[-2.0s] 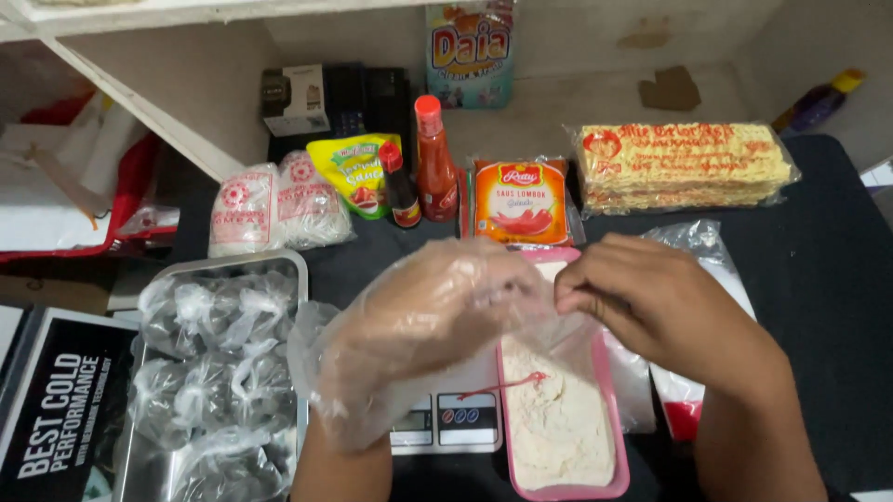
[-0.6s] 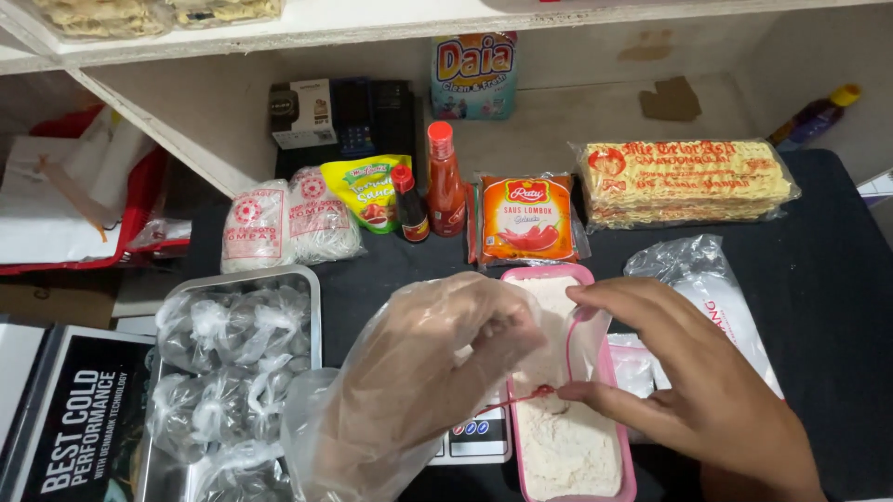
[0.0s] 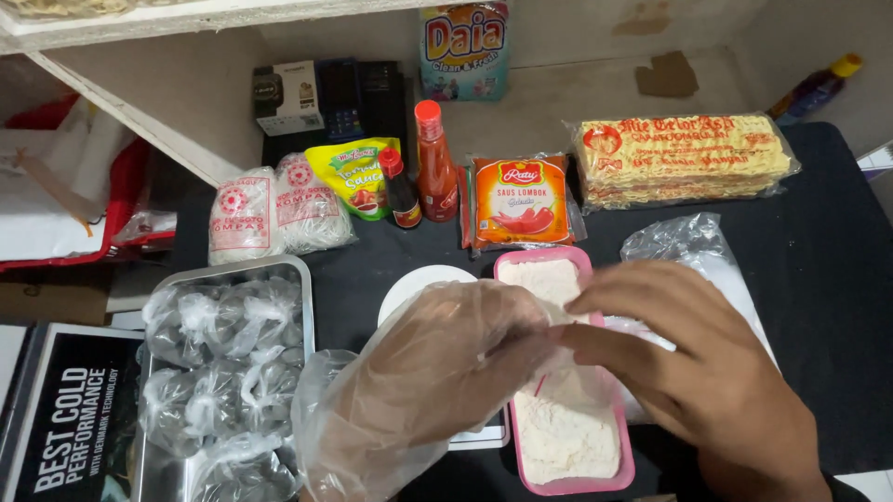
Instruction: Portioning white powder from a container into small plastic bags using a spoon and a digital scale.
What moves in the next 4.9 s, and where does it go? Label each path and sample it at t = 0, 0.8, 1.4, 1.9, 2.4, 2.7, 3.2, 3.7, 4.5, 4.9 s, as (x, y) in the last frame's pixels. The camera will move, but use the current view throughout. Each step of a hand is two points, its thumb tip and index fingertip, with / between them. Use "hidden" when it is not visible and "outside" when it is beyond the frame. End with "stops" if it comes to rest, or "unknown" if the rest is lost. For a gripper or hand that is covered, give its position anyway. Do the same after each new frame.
small clear zip bag with red seal: (555, 354) (565, 364) (574, 371) (573, 377) (567, 367) (567, 374) (563, 383) (584, 399) (568, 373) (571, 372)
left hand: (551, 336)/(531, 356) (549, 349)/(543, 369) (570, 358)/(553, 385) (561, 357)/(544, 376) (558, 351)/(530, 379) (557, 358)/(551, 384) (550, 370)/(549, 374) (560, 385)/(553, 383) (541, 376)/(544, 374) (540, 364)/(550, 363)
right hand: (581, 367)/(566, 330) (601, 358)/(582, 348) (612, 343)/(594, 353) (602, 359)/(584, 356) (605, 351)/(593, 354) (602, 372)/(590, 367) (622, 364)/(580, 376) (612, 369)/(587, 366) (618, 353)/(574, 371) (602, 335)/(586, 370)

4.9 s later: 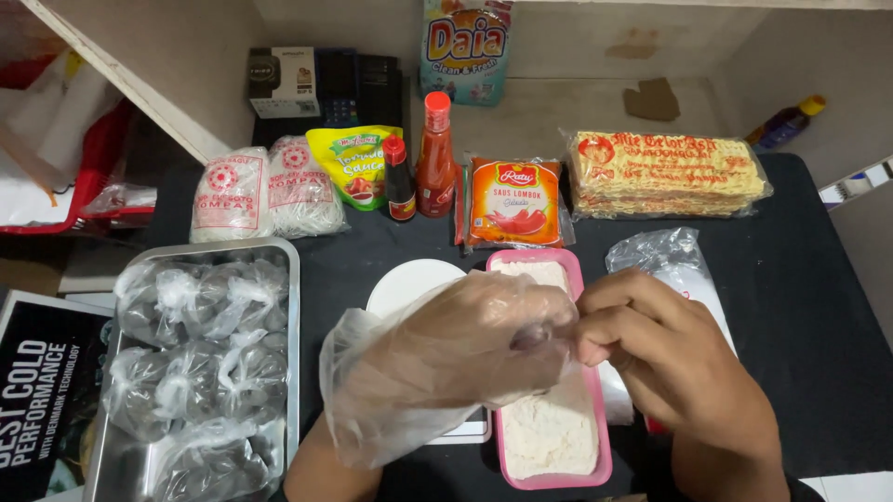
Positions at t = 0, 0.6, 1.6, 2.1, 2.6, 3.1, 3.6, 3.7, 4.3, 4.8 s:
small clear zip bag with red seal: (573, 357) (575, 345) (599, 382) (591, 361) (604, 349) (603, 332) (599, 350) (599, 349) (605, 339) (597, 340)
left hand: (544, 348)/(555, 347) (543, 359)/(556, 359) (609, 388)/(547, 361) (593, 370)/(566, 375) (601, 372)/(593, 370) (586, 351)/(579, 348) (570, 375)/(564, 358) (572, 380)/(563, 367) (582, 357)/(582, 363) (565, 348)/(601, 338)
right hand: (604, 323)/(586, 357) (593, 353)/(562, 350) (628, 357)/(616, 385) (648, 420)/(582, 284) (592, 405)/(562, 307) (581, 382)/(565, 288) (563, 378)/(553, 318) (557, 381)/(548, 316) (566, 369)/(560, 311) (557, 370)/(552, 309)

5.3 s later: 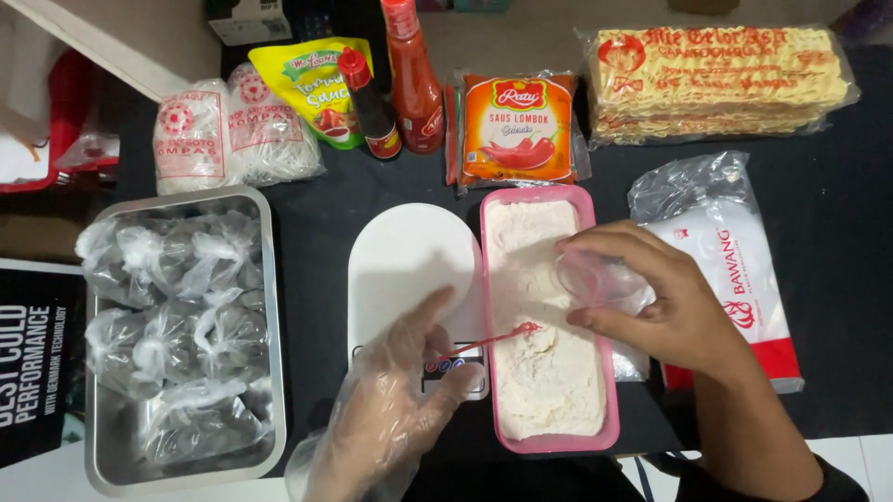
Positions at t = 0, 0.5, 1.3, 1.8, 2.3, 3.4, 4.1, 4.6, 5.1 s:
small clear zip bag with red seal: (603, 282) (596, 281) (600, 290) (596, 301) (572, 305) (561, 303) (558, 312) (582, 288) (573, 296)
red plastic spoon: (486, 342) (490, 339) (475, 271) (460, 274) (451, 277) (485, 291) (477, 297) (430, 289) (480, 296)
left hand: (469, 367)/(452, 293) (502, 342)/(513, 329) (452, 256)/(465, 271) (419, 240)/(439, 258) (410, 247)/(430, 260) (454, 296)/(482, 292) (445, 300)/(476, 297) (381, 284)/(403, 296) (472, 283)/(481, 291)
right hand: (572, 322)/(570, 248) (571, 328)/(565, 242) (564, 342)/(582, 258) (555, 341)/(572, 265) (522, 340)/(539, 269) (525, 331)/(532, 271) (533, 349)/(529, 278) (553, 332)/(558, 252) (545, 339)/(546, 258)

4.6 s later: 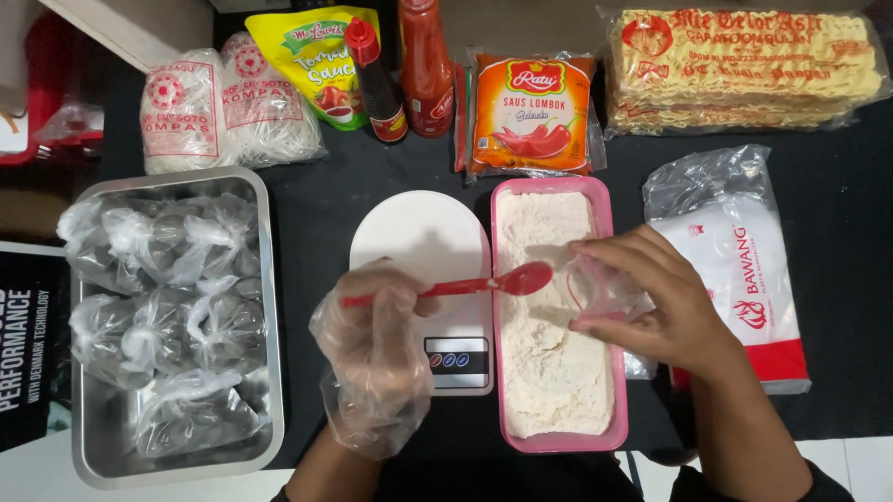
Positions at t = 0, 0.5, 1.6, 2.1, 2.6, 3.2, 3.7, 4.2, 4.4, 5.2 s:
small clear zip bag with red seal: (603, 287) (594, 296) (591, 292) (590, 289) (589, 289) (592, 297) (584, 306) (585, 302) (593, 293) (591, 302)
red plastic spoon: (449, 289) (498, 295) (470, 278) (471, 284) (460, 268) (452, 268) (516, 311) (511, 307) (437, 285) (464, 276)
left hand: (396, 282)/(419, 295) (491, 281)/(498, 289) (442, 257)/(457, 272) (454, 278)/(463, 290) (423, 238)/(443, 258) (388, 234)/(412, 259) (518, 311)/(532, 319) (474, 305)/(493, 313) (377, 297)/(397, 281) (423, 239)/(450, 268)
right hand: (569, 332)/(579, 249) (561, 339)/(567, 255) (561, 327)/(566, 251) (560, 323)/(564, 249) (559, 322)/(565, 250) (556, 330)/(563, 257) (551, 330)/(557, 264) (549, 335)/(558, 260) (558, 332)/(569, 253) (552, 328)/(561, 261)

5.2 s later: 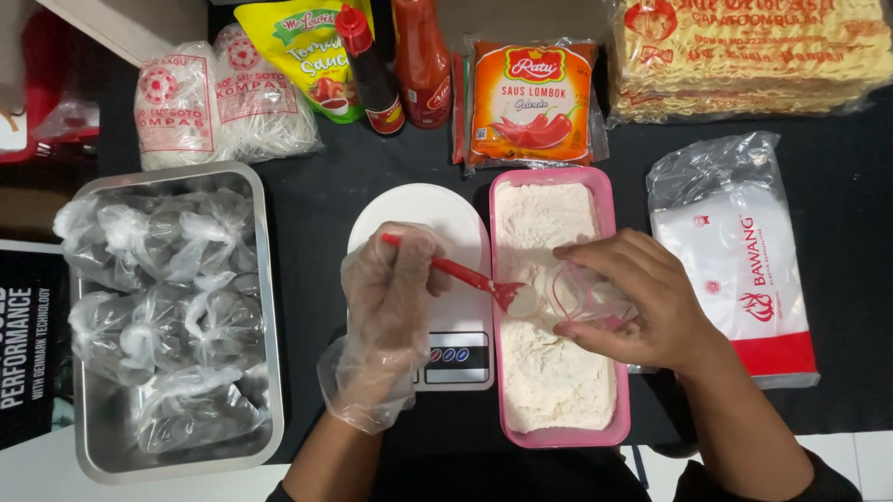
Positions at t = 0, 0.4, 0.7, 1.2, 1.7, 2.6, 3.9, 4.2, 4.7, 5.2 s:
left hand: (417, 235)/(445, 264) (418, 240)/(446, 267) (410, 236)/(442, 262) (420, 239)/(451, 263) (426, 235)/(453, 260) (451, 251)/(469, 271) (442, 242)/(464, 265) (444, 244)/(466, 268) (450, 249)/(466, 271) (449, 254)/(472, 276)

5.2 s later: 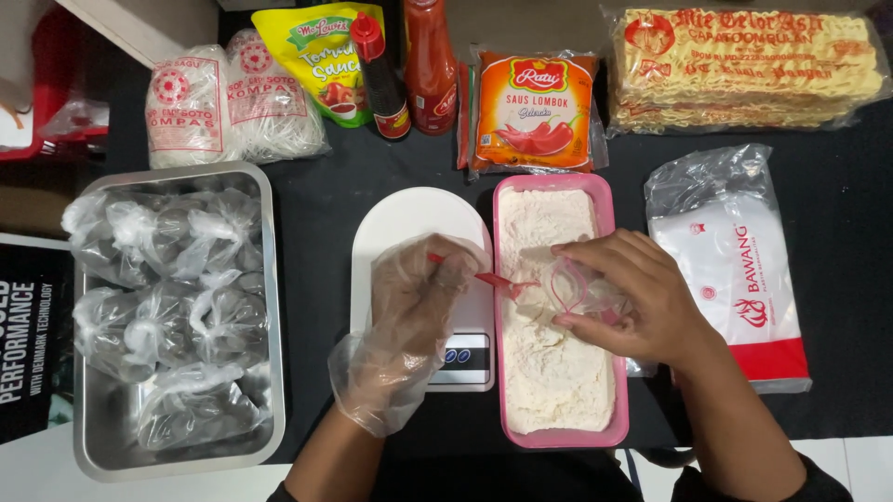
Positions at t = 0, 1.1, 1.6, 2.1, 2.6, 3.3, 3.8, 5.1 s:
small clear zip bag with red seal: (587, 289) (588, 288) (587, 289) (581, 297) (585, 296) (589, 296) (607, 276) (604, 277)
red plastic spoon: (483, 276) (472, 267) (436, 261) (512, 299) (514, 290) (508, 294) (453, 259) (465, 262)
left hand: (459, 252)/(480, 274) (441, 227)/(466, 256) (382, 222)/(412, 254) (507, 284)/(526, 298) (488, 295)/(517, 298) (487, 301)/(516, 310) (402, 244)/(435, 265) (425, 241)/(454, 267)
right hand: (555, 317)/(558, 254) (555, 314)/(561, 252) (550, 316)/(556, 253) (547, 324)/(553, 259) (551, 325)/(555, 262) (552, 324)/(557, 260) (570, 302)/(584, 237) (569, 292)/(577, 240)

